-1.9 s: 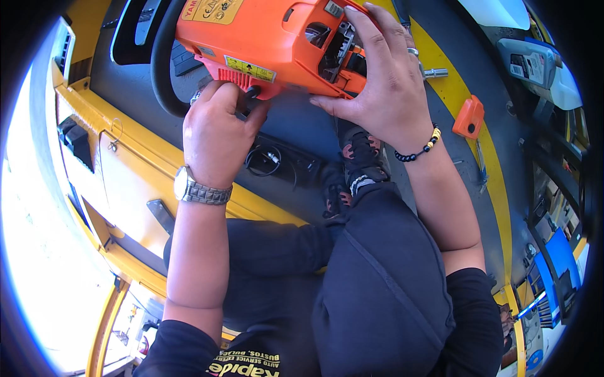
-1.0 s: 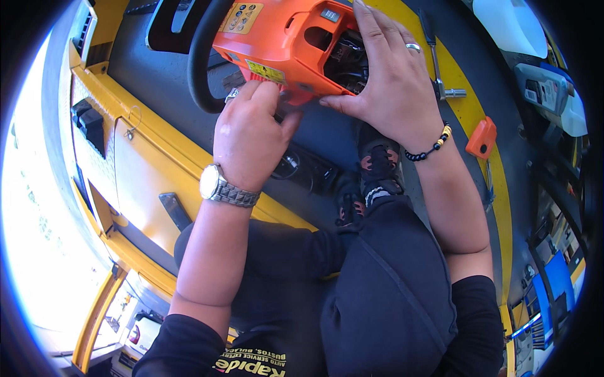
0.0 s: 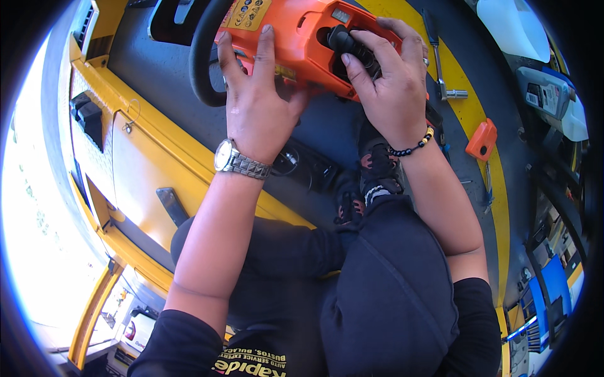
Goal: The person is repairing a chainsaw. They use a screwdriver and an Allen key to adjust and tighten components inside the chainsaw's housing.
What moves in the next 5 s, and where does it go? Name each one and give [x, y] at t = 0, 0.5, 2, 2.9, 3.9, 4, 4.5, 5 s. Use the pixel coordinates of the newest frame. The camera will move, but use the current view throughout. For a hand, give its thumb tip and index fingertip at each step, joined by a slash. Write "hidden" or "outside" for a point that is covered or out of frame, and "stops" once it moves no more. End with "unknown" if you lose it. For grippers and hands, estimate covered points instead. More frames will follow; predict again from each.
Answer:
orange chainsaw top cover: [307, 45] [317, 51] [316, 52] [334, 59] [317, 61] [320, 60] [311, 48] [314, 36]
orange chainsaw body with black handles: [288, 64] [297, 69] [304, 64] [324, 73] [309, 70] [312, 68] [316, 68] [315, 60]
left hand: [306, 89]/[271, 28] [284, 87]/[234, 40] [298, 75]/[288, 20] [311, 75]/[297, 16] [312, 82]/[323, 49] [313, 82]/[323, 49] [303, 72]/[299, 18] [295, 48]/[278, 15]
right hand: [348, 62]/[359, 33] [349, 92]/[380, 19] [345, 85]/[376, 11] [356, 90]/[376, 6] [352, 87]/[374, 8] [353, 88]/[374, 8] [524, 141]/[523, 140] [467, 190]/[469, 186]

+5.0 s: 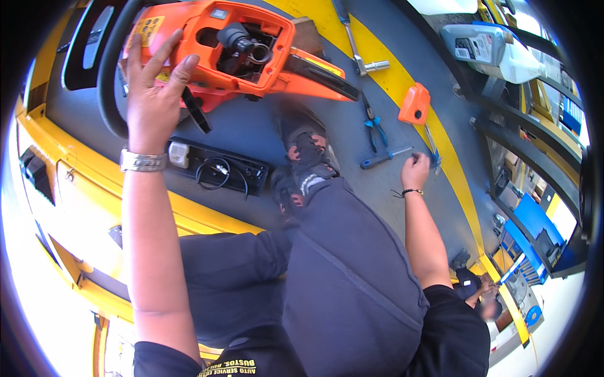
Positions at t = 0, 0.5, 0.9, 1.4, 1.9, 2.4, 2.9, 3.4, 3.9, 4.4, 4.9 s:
orange chainsaw top cover: [212, 45] [208, 52] [216, 60] [234, 63] [235, 60] [230, 60] [221, 63] [232, 53] [212, 50] [204, 53] [199, 53]
orange chainsaw body with black handles: [217, 68] [210, 73] [215, 78] [235, 82] [238, 84] [234, 83] [226, 87] [231, 77] [207, 68] [202, 65] [195, 61]
flathead screwdriver with black and blue handle: hidden hidden hidden [282, 150] [279, 133] [273, 129] [255, 141] [283, 155] [293, 60] [286, 66] [286, 72]
left hand: [195, 61]/[177, 34] [191, 53]/[155, 38] [209, 59]/[181, 34] [221, 67]/[209, 38] [223, 67]/[212, 41] [224, 60]/[183, 21] [223, 77]/[183, 27] [218, 54]/[163, 34] [181, 46]/[142, 43] [173, 66]/[127, 65] [154, 75]/[122, 72]
right hand: [412, 157]/[414, 153] [339, 58]/[351, 61] [350, 54]/[360, 50] [297, 155]/[286, 142] [281, 139]/[272, 128] [275, 137]/[264, 129] [254, 147]/[247, 139] [284, 166]/[279, 162] [274, 109]/[296, 9] [274, 110]/[285, 17] [273, 107]/[279, 10]

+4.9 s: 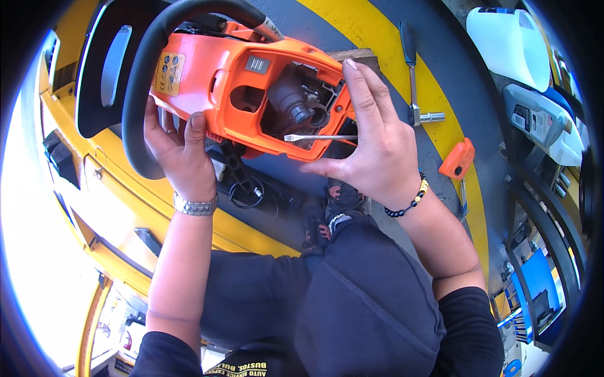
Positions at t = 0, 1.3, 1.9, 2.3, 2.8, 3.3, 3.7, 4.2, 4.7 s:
orange chainsaw top cover: [245, 94] [252, 90] [256, 101] [262, 102] [250, 95] [253, 97] [258, 96] [259, 102] [270, 110]
orange chainsaw body with black handles: [241, 104] [245, 107] [245, 127] [247, 124] [242, 116] [245, 117] [248, 116] [248, 125] [258, 128]
flathead screwdriver with black and blue handle: [342, 138] [344, 130] [365, 122] [376, 128] [371, 141] [352, 136] [354, 135] [358, 129] [357, 127]
left hand: [193, 109]/[155, 93] [209, 104]/[163, 87] [205, 101]/[163, 81] [199, 88]/[168, 65] [188, 102]/[164, 75] [204, 97]/[172, 74] [219, 106]/[179, 78] [225, 113]/[174, 78] [233, 101]/[167, 62]
right hand: [319, 164]/[347, 62] [322, 160]/[351, 62] [320, 159]/[353, 58] [325, 161]/[362, 61] [317, 170]/[363, 62] [318, 165]/[355, 70] [327, 160]/[357, 67] [326, 155]/[352, 66] [326, 149]/[357, 66]

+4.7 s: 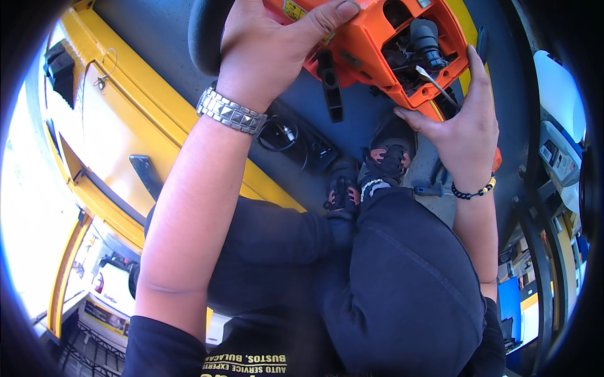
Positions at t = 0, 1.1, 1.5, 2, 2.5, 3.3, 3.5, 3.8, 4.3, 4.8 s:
orange chainsaw top cover: [382, 42] [387, 56] [388, 65] [398, 64] [409, 39] [403, 43] [423, 27] [438, 23] [421, 19] outside
orange chainsaw body with black handles: [359, 55] [368, 69] [369, 78] [382, 75] [397, 52] [390, 59] [413, 40] [431, 32] [411, 31] [407, 5]
flathead screwdriver with black and blue handle: [450, 98] [449, 87] [453, 86] [456, 89] [449, 89] [436, 85] [451, 99] [443, 98] [445, 102] [464, 58]
left hand: [357, 12]/outside [348, 66]/outside [345, 59]/outside [345, 53]/outside [350, 71]/outside [358, 70]/outside [369, 48]/outside [370, 85]/outside [372, 77]/outside [407, 309]/[422, 352]
right hand: [406, 107]/[470, 47] [409, 103]/[470, 37] [409, 98]/[469, 36] [409, 101]/[467, 33] [400, 103]/[468, 36] [397, 98]/[465, 37] [405, 115]/[466, 39] [401, 114]/[470, 46] [402, 113]/[459, 45] [459, 71]/[465, 58]

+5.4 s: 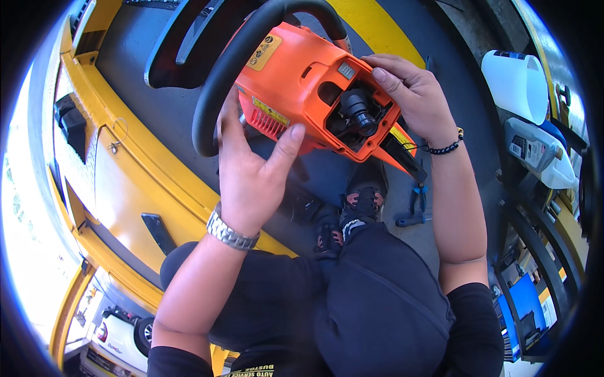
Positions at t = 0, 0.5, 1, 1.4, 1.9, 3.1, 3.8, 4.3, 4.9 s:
Allen key set in blue holder: [465, 223] [465, 223] [465, 223] [465, 223] [462, 223] [481, 198] [446, 205] [459, 286] [433, 314]
left hand: [300, 136]/[242, 87] [310, 118]/[248, 65] [292, 213]/[290, 212] [293, 216]/[290, 216] [293, 211]/[290, 210] [374, 222]/[386, 214] [387, 231]/[406, 210] [402, 251]/[414, 235] [396, 267]/[412, 258]
right hand: [376, 73]/[365, 64] [375, 82]/[363, 70] [475, 154]/[461, 146] [469, 201]/[458, 198] [457, 223]/[453, 223] [473, 184]/[464, 165] [467, 189]/[445, 174] [476, 251]/[453, 226] [445, 284]/[437, 267]

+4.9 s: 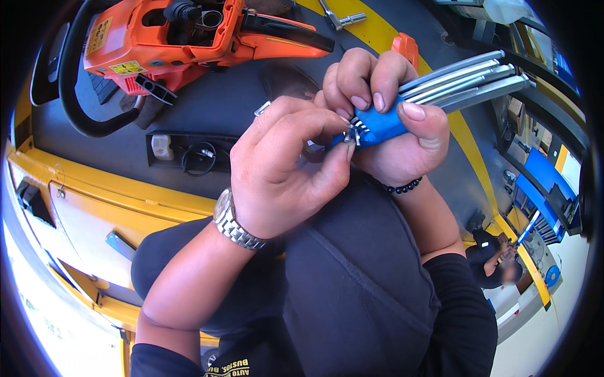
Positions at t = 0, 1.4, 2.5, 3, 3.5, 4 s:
Allen key set in blue holder: [382, 121] [368, 93] [362, 84] [377, 79] [383, 99] [378, 83]
left hand: [334, 141]/[340, 109] [343, 120]/[321, 108] [322, 94]/[328, 83] [346, 126]/[347, 78] [327, 125]/[341, 109] [341, 115]/[352, 91]
right hand: [417, 117]/[388, 103] [389, 158]/[385, 93] [381, 98]/[382, 75] [422, 65]/[395, 70] [424, 88]/[399, 96] [408, 63]/[386, 79]

